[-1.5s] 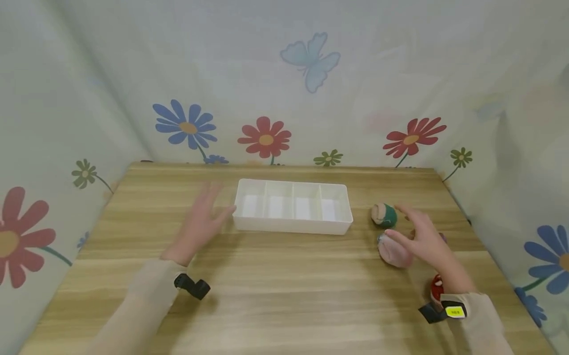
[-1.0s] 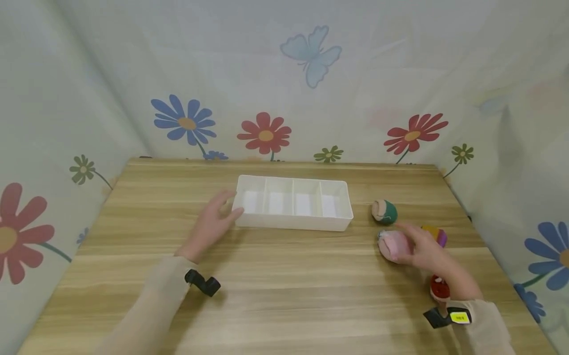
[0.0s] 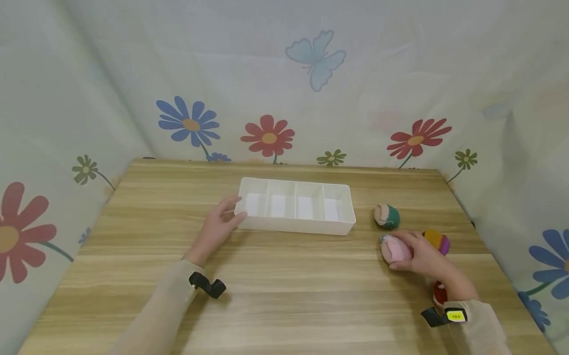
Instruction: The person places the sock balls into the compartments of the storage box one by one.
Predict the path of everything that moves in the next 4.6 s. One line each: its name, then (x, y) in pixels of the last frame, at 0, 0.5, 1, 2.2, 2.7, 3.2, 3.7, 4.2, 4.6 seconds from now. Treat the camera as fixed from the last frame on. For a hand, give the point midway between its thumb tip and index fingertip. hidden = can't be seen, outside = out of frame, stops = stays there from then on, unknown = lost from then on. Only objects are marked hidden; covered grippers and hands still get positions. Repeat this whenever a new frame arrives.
light pink sock ball: (396, 249) (389, 238) (378, 222) (352, 203) (345, 200) (340, 202) stops
right hand: (381, 247) (375, 236) (364, 220) (338, 202) (331, 200) (325, 202) (326, 200) (339, 196) (350, 197)

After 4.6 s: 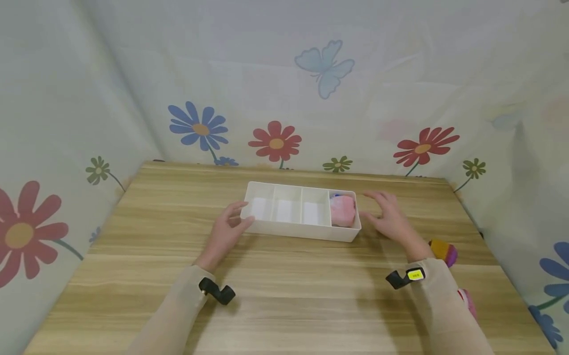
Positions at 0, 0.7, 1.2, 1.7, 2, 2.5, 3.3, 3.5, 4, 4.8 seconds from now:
green and beige sock ball: (394, 223) (394, 223) (394, 223) (390, 221) (389, 220) (388, 221) (385, 211) (381, 210) (372, 205) (355, 202)
right hand: (355, 203) (372, 209) (378, 216) (376, 218) (375, 218) (375, 219) (372, 209) (368, 207) (358, 203) (342, 199)

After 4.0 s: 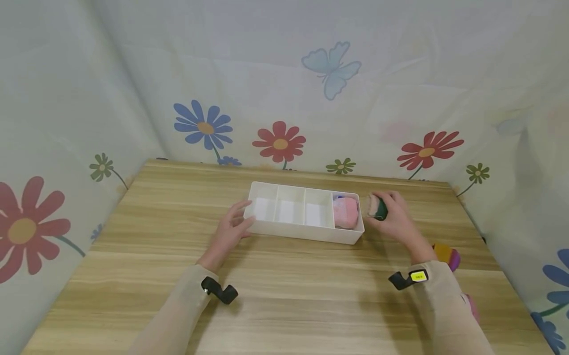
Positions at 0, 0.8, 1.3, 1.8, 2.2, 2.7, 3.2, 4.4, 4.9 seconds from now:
green and beige sock ball: (377, 207) (360, 203) (348, 202) (338, 202) (330, 204) (322, 205) (318, 211) stops
right hand: (361, 205) (346, 201) (334, 200) (323, 199) (315, 201) (309, 203) (305, 205) (331, 206) (346, 213)

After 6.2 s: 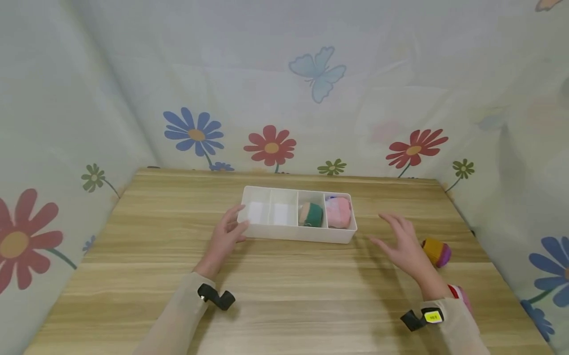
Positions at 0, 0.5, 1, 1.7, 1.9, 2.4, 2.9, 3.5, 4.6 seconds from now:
right hand: (368, 226) (375, 232) (387, 240) (405, 252) (410, 256) (426, 266) (432, 281) (431, 290) (434, 289)

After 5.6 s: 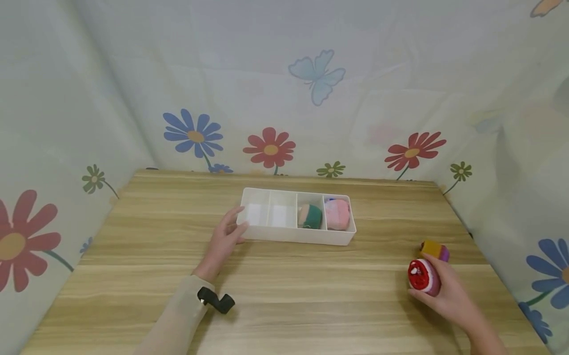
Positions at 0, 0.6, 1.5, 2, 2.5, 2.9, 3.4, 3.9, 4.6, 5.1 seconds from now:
red, white and pink sock ball: (424, 277) (412, 267) (390, 252) (378, 243) (367, 236) (357, 232) (343, 228) (333, 224) (320, 216) (307, 211)
right hand: (407, 271) (395, 261) (374, 246) (363, 237) (352, 230) (342, 228) (329, 224) (318, 222) (306, 213) (294, 210)

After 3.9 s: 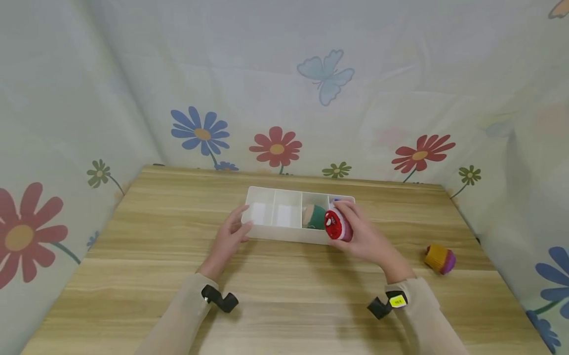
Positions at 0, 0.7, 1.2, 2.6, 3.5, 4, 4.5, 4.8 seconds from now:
red, white and pink sock ball: (338, 225) (325, 217) (312, 212) (289, 207) (287, 214) stops
right hand: (323, 222) (311, 213) (299, 210) (279, 204) (285, 204) (294, 204) (308, 205) (316, 205)

